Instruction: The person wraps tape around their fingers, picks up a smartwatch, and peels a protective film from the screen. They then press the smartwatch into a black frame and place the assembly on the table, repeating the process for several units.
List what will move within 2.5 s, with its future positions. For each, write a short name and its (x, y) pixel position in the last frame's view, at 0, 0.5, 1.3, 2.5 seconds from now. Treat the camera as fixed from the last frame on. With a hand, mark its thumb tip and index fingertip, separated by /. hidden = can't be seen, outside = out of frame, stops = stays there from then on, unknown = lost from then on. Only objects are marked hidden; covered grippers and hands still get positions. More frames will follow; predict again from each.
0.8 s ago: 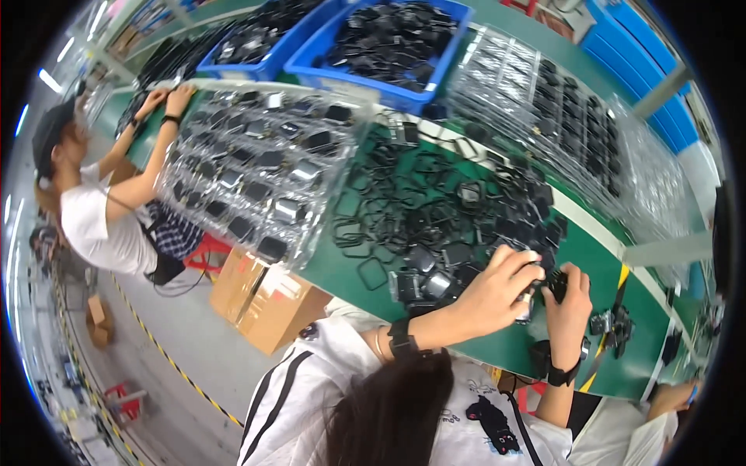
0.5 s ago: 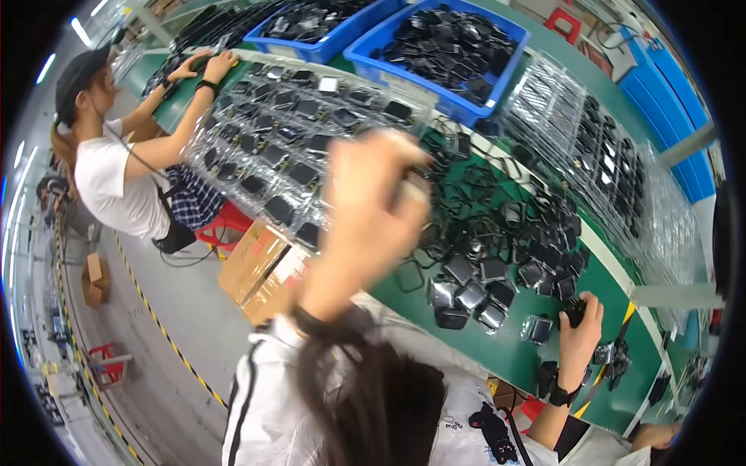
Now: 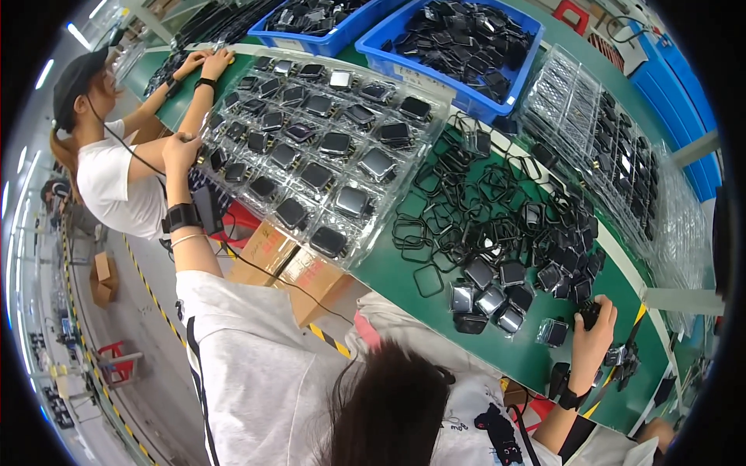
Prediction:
black smartwatch: (196, 151) (185, 158) (195, 153) (192, 123)
left hand: (196, 138)/(189, 137) (205, 141)/(200, 130) (193, 151)/(187, 147) (197, 120)/(197, 102)

